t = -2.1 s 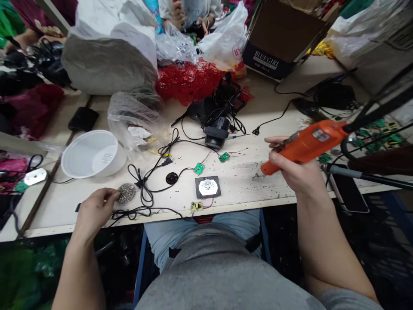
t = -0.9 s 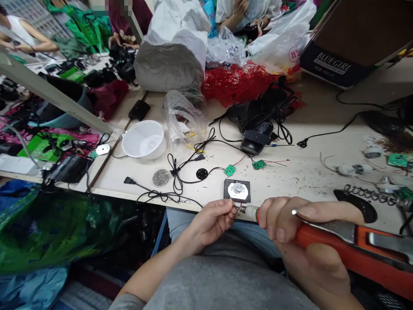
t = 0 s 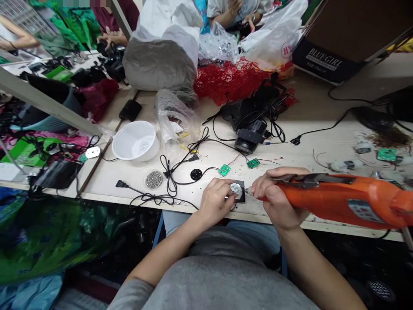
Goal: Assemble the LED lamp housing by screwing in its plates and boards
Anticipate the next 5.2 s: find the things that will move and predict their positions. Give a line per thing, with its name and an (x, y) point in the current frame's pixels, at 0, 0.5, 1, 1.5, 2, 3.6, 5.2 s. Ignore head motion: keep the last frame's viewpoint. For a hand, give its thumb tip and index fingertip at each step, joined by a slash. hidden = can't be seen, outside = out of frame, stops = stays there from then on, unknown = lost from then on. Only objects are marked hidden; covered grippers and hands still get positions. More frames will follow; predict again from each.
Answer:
orange electric screwdriver: (332, 196) (291, 173) (262, 157) (265, 156) (265, 157) hidden (275, 155)
left hand: (235, 193)/(232, 198) (233, 192)/(233, 197) (233, 192)/(235, 192) (234, 192)/(235, 193) (234, 205)/(233, 212) (237, 191)/(233, 196) (237, 191)/(232, 196)

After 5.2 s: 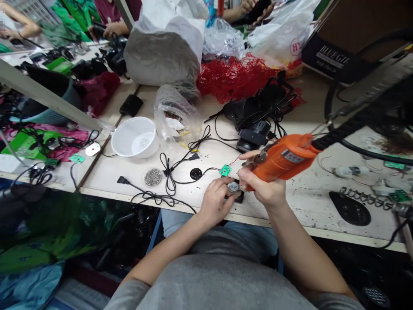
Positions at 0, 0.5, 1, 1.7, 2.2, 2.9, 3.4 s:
orange electric screwdriver: (279, 160) hidden hidden hidden (245, 156) (256, 178) (268, 203)
black housing block with white LED plate: (236, 190) (231, 188) (229, 191) (230, 191) (230, 192) stops
left hand: (236, 194)/(231, 198) (230, 196)/(231, 198) (232, 191)/(229, 180) (230, 192)/(230, 180) (233, 194)/(230, 178) (155, 180)/(159, 176) (148, 173)/(150, 177)

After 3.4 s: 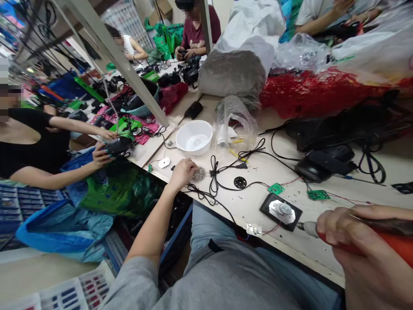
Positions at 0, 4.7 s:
left hand: (197, 167)/(197, 171) (285, 216)/(283, 191)
right hand: (345, 216)/(363, 210) (294, 187)/(301, 181)

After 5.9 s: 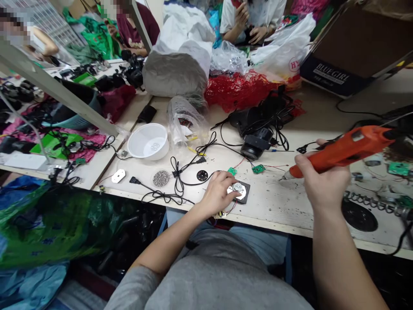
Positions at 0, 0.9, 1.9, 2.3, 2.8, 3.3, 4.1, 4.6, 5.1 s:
orange electric screwdriver: (339, 152) (327, 140) stops
black housing block with white LED plate: (239, 191) (225, 179) (234, 190) stops
small yellow driver board: (218, 214) (216, 200) (225, 211) stops
left hand: (240, 192)/(239, 184) (217, 173)/(222, 169) (197, 179)/(200, 172) (197, 180)/(205, 173) (196, 181)/(202, 171) (198, 182)/(202, 171) (197, 181)/(202, 171) (197, 181)/(200, 172) (200, 178)/(198, 167)
right hand: (297, 155)/(314, 151) (225, 185)/(226, 166) (236, 197)/(231, 182) (258, 206)/(254, 191) (217, 173)/(213, 176) (209, 172)/(205, 176) (207, 171)/(204, 173) (205, 173)/(204, 174) (201, 168)/(201, 159)

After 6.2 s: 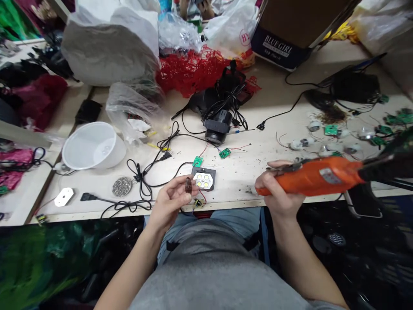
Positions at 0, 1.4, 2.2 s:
orange electric screwdriver: (310, 178) (299, 217) (300, 214)
black round perforated plate: (188, 185) (204, 200) (196, 193)
left hand: (193, 195)/(192, 177) (204, 200)/(214, 194) (203, 198)/(201, 184)
right hand: (264, 172)/(272, 165) (265, 213)/(273, 194) (261, 205)/(271, 188)

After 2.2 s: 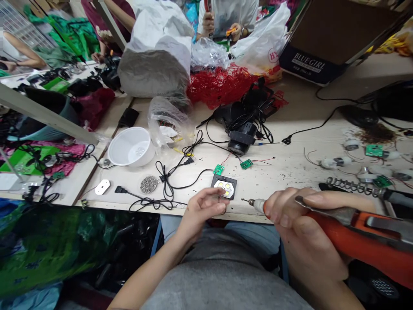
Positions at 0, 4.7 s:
orange electric screwdriver: (345, 231) (303, 134)
black round perforated plate: (219, 199) (225, 188)
right hand: (297, 218)/(309, 203) (231, 194)/(232, 181)

